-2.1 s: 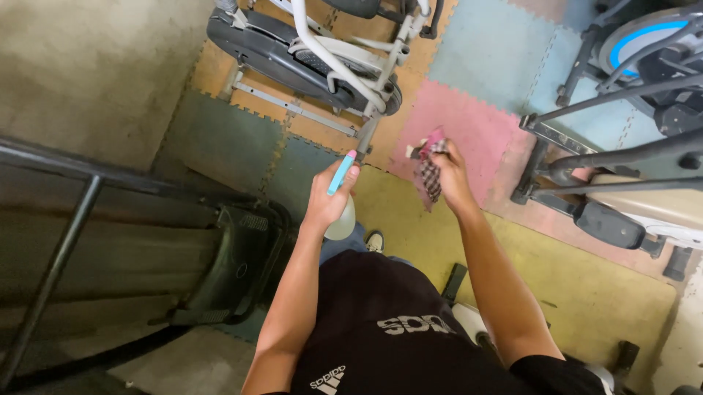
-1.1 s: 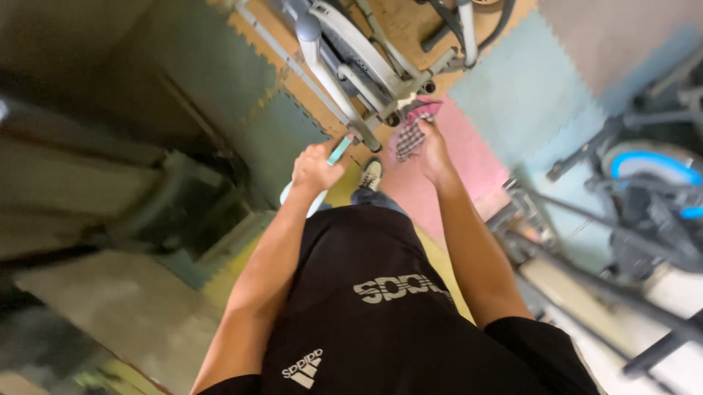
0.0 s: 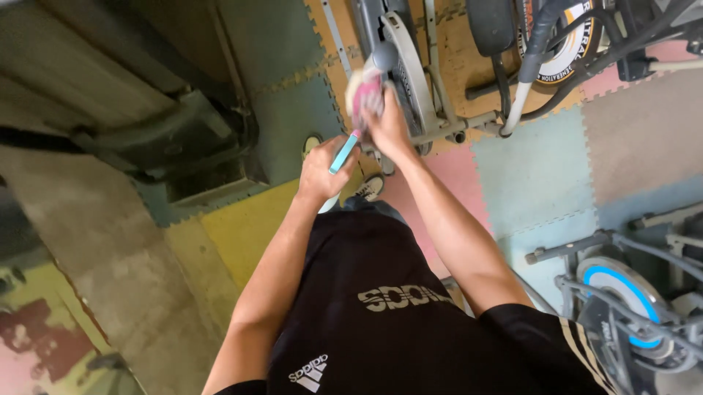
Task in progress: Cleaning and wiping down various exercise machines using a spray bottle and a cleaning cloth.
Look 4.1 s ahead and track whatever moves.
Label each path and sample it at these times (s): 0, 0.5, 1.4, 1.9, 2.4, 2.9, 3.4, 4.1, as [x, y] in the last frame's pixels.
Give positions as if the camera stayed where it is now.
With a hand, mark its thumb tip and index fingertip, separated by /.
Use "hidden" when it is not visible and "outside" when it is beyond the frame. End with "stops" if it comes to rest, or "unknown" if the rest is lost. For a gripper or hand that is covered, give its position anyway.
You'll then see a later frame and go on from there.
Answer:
spray bottle with blue and pink head: [331, 184] [295, 132] [274, 86] [285, 82] [281, 82] [279, 85] [303, 110] [377, 184]
pink checkered cleaning cloth: [366, 99] [378, 139] [366, 73] [360, 43] [365, 99] [381, 144] [368, 77] [460, 147]
left hand: [356, 151]/[352, 148] [327, 104]/[326, 107] [312, 67]/[317, 62] [326, 67]/[327, 63] [322, 62]/[328, 52] [320, 68]/[323, 60] [341, 94]/[344, 87] [417, 156]/[407, 157]
right hand: [364, 106]/[372, 88] [365, 140]/[380, 119] [349, 76]/[361, 65] [354, 55]/[372, 49] [361, 99]/[366, 101] [371, 144]/[381, 138] [352, 94]/[369, 71] [461, 151]/[455, 144]

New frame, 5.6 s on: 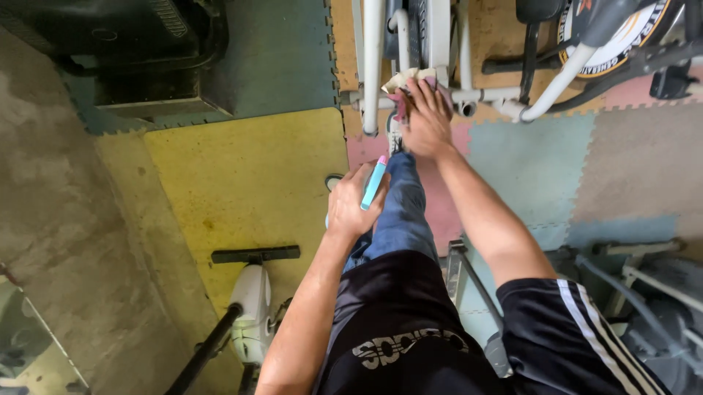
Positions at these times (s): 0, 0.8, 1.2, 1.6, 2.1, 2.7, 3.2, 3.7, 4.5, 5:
spray bottle with blue and pink head: [360, 200] [411, 109] [419, 112] [428, 110] [430, 118] [431, 115] [438, 118] [435, 119] [427, 140] [450, 125]
pink checkered cleaning cloth: [413, 92] [397, 56] [399, 22] [413, 85] [437, 45] [438, 46] outside outside [432, 89] [480, 82]
left hand: [387, 181]/[379, 172] [430, 83]/[419, 86] [435, 87]/[422, 97] [447, 78]/[433, 87] [452, 90]/[439, 92] [453, 89]/[443, 87] [459, 93]/[448, 94] [455, 93]/[445, 95] [451, 116]/[438, 115] [476, 104]/[466, 99]
right hand: [403, 119]/[399, 88] [389, 68]/[395, 55] [391, 33]/[395, 18] [403, 103]/[397, 81] [425, 76]/[429, 50] [434, 72]/[433, 46] [429, 20]/outside [436, 15]/outside [422, 124]/[420, 94] [467, 99]/[478, 67]

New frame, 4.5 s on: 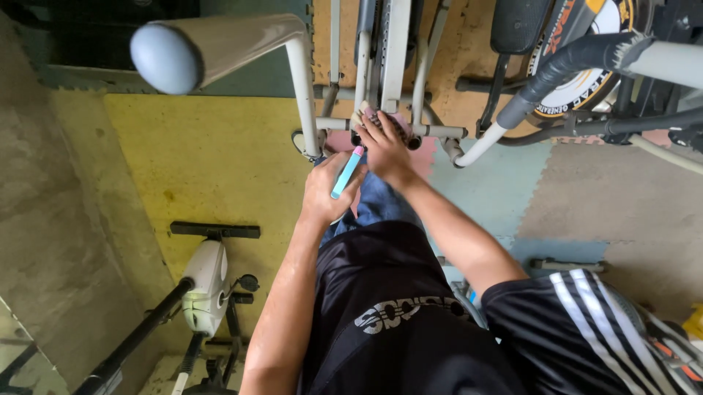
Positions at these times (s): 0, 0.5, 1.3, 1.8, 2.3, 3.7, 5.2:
spray bottle with blue and pink head: [342, 189] [364, 179] [365, 156] [352, 186] [314, 224] [368, 239] [448, 241]
pink checkered cleaning cloth: [376, 121] [419, 123] [418, 102] [417, 99] [357, 125] [408, 137] [517, 157]
left hand: [364, 172]/[356, 167] [388, 164]/[382, 156] [388, 142]/[380, 133] [372, 175]/[365, 171] [335, 216]/[331, 204] [391, 220]/[384, 216] [485, 220]/[475, 204]
right hand: [363, 152]/[363, 124] [406, 136]/[419, 109] [409, 118]/[425, 83] [409, 107]/[428, 79] [346, 149]/[334, 130] [419, 130]/[416, 127] [538, 160]/[530, 139]

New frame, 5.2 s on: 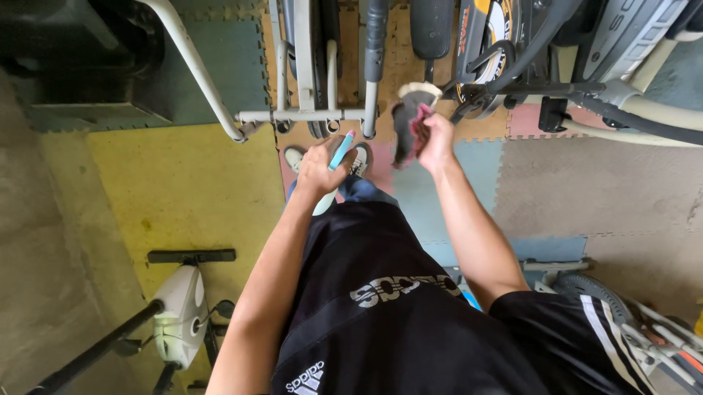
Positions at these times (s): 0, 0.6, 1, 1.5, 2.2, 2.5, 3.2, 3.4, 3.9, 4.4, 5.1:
spray bottle with blue and pink head: [328, 179] [284, 150] [263, 124] [266, 111] [340, 109] [347, 128] [320, 172] [315, 211] [299, 255] [289, 235] [228, 217]
pink checkered cleaning cloth: [412, 122] [367, 117] [360, 122] [361, 24] [367, 74] [359, 42] [372, 139] [350, 128] [378, 136] [303, 127] [266, 133]
left hand: [354, 155]/[348, 144] [309, 122]/[309, 111] [289, 95]/[288, 93] [290, 78]/[291, 71] [354, 66]/[349, 60] [358, 85]/[348, 77] [330, 149]/[325, 146] [319, 181]/[315, 176] [301, 229]/[297, 220] [289, 213]/[286, 209] [224, 196]/[225, 192]
right hand: [427, 120]/[420, 106] [367, 112]/[366, 94] [363, 121]/[376, 97] [366, 11]/outside [357, 62]/[364, 50] [353, 25]/[363, 14] [385, 142]/[370, 126] [370, 139]/[342, 119] [363, 164]/[341, 152] [327, 133]/[294, 119] [277, 150]/[258, 135]

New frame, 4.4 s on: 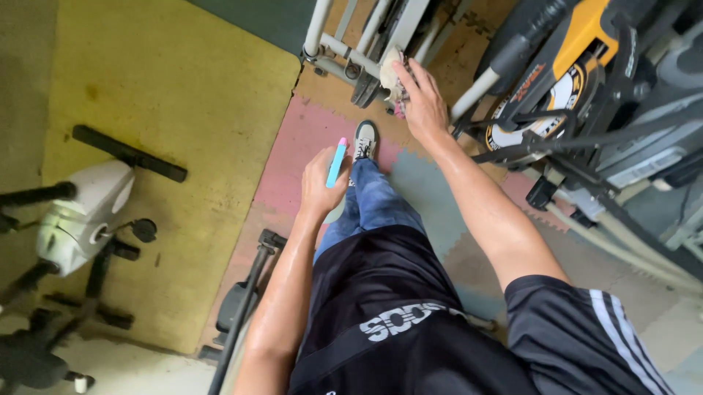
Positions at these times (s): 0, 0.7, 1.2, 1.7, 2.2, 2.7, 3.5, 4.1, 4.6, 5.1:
spray bottle with blue and pink head: [334, 184] [252, 121] [233, 83] [226, 75] [253, 73] [271, 62] [273, 55] [269, 54] [274, 66] [297, 90]
pink checkered cleaning cloth: [394, 80] [339, 65] [285, 91] [327, 48] [347, 54] [349, 58] [326, 61] [319, 66] [315, 68] [329, 90]
left hand: [349, 161]/[345, 155] [274, 104]/[274, 100] [262, 75]/[263, 78] [247, 69]/[248, 65] [271, 71]/[273, 70] [289, 65]/[290, 63] [291, 61]/[292, 63] [286, 60]/[287, 62] [291, 70]/[292, 71] [319, 94]/[322, 95]
right hand: [411, 100]/[394, 66] [339, 89]/[328, 62] [295, 111]/[286, 86] [307, 58]/[310, 38] [330, 49]/[336, 41] [334, 54]/[340, 48] [324, 77]/[320, 54] [318, 61]/[325, 58] [322, 75]/[319, 54] [331, 104]/[328, 92]

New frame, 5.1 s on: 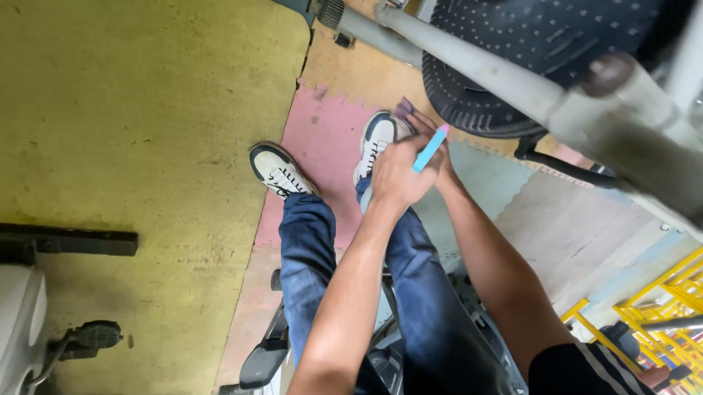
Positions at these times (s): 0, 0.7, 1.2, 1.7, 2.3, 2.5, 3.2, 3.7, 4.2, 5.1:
spray bottle with blue and pink head: [409, 168] [404, 160] [333, 147] [267, 112] stops
pink checkered cleaning cloth: [406, 110] [423, 167] [362, 181] [290, 147] [340, 151] [383, 134] [579, 20] [465, 85] [539, 13] [492, 71]
left hand: [437, 157]/[434, 149] [439, 137]/[425, 117] [342, 166]/[330, 115] [303, 173]/[260, 131] [309, 147]/[305, 142] [366, 144]/[372, 142] [589, 87]/[594, 55] [488, 94]/[482, 97] [572, 31]/[579, 3] [501, 98]/[495, 68]
right hand: [411, 136]/[406, 113] [429, 155]/[424, 141] [337, 150]/[339, 143] [276, 136]/[278, 120] [351, 142]/[344, 114] [401, 141]/[405, 118] [543, 128]/[528, 107] [502, 130]/[494, 118] [540, 139]/[553, 105] [467, 123]/[462, 116]

